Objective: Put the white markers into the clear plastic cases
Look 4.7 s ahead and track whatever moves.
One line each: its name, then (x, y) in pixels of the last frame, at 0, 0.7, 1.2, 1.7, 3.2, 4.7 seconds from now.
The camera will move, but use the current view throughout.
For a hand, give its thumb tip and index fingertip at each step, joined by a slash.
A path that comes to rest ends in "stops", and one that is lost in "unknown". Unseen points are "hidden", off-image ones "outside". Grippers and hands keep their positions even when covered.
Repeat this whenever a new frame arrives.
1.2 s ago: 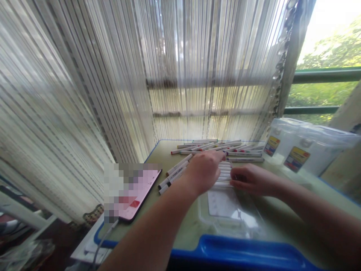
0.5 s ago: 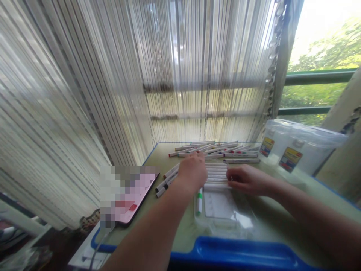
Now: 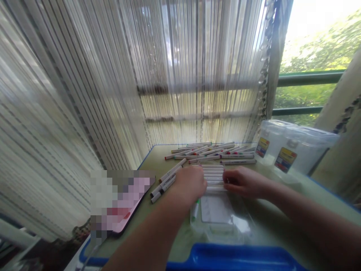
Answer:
white marker with green band: (197, 205) (203, 156) (212, 169) (213, 194) (219, 197) (214, 195)
left hand: (205, 179)/(202, 178) (211, 156)/(207, 156) (211, 156)/(206, 160) (215, 170)/(213, 170) (223, 192)/(215, 188) (204, 166)/(201, 167)
right hand: (226, 187)/(229, 189) (222, 184)/(215, 172) (223, 185)/(228, 189) (232, 189)/(236, 194) (230, 162)/(231, 156) (218, 155)/(215, 151)

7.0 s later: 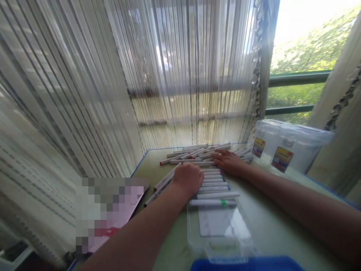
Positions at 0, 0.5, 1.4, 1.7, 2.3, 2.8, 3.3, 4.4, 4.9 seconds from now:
left hand: (202, 172)/(196, 174) (202, 172)/(197, 174) (203, 173)/(197, 174) (203, 174)/(197, 174) (201, 168)/(196, 166) (214, 181)/(217, 169) (205, 170)/(204, 171) (203, 173)/(203, 173) (206, 171)/(203, 172)
right hand: (215, 160)/(211, 154) (214, 162)/(212, 156) (216, 161)/(215, 159) (216, 161)/(217, 160) (216, 162)/(213, 160) (214, 165)/(208, 163) (214, 166)/(210, 165) stops

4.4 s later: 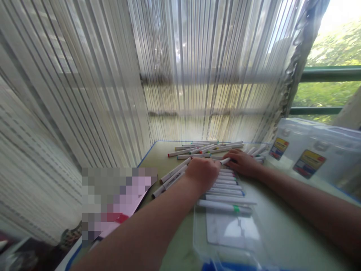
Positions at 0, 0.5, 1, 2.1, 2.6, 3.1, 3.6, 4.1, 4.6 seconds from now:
left hand: (215, 168)/(214, 169) (219, 167)/(215, 168) (219, 170)/(215, 169) (219, 180)/(214, 180) (218, 175)/(214, 174) (224, 171)/(226, 161) (222, 170)/(219, 167) (216, 169)/(216, 170) (219, 167)/(217, 169)

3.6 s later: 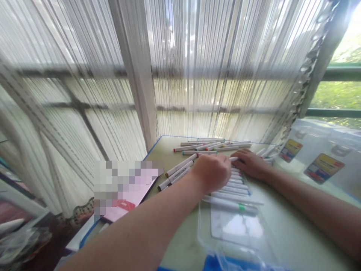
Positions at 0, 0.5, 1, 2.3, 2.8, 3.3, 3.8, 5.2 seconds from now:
left hand: (229, 168)/(226, 165) (223, 166)/(222, 168) (225, 164)/(223, 166) (226, 165)/(224, 166) (223, 166)/(223, 166) (228, 170)/(222, 168) (228, 170)/(223, 169) (225, 178)/(222, 171)

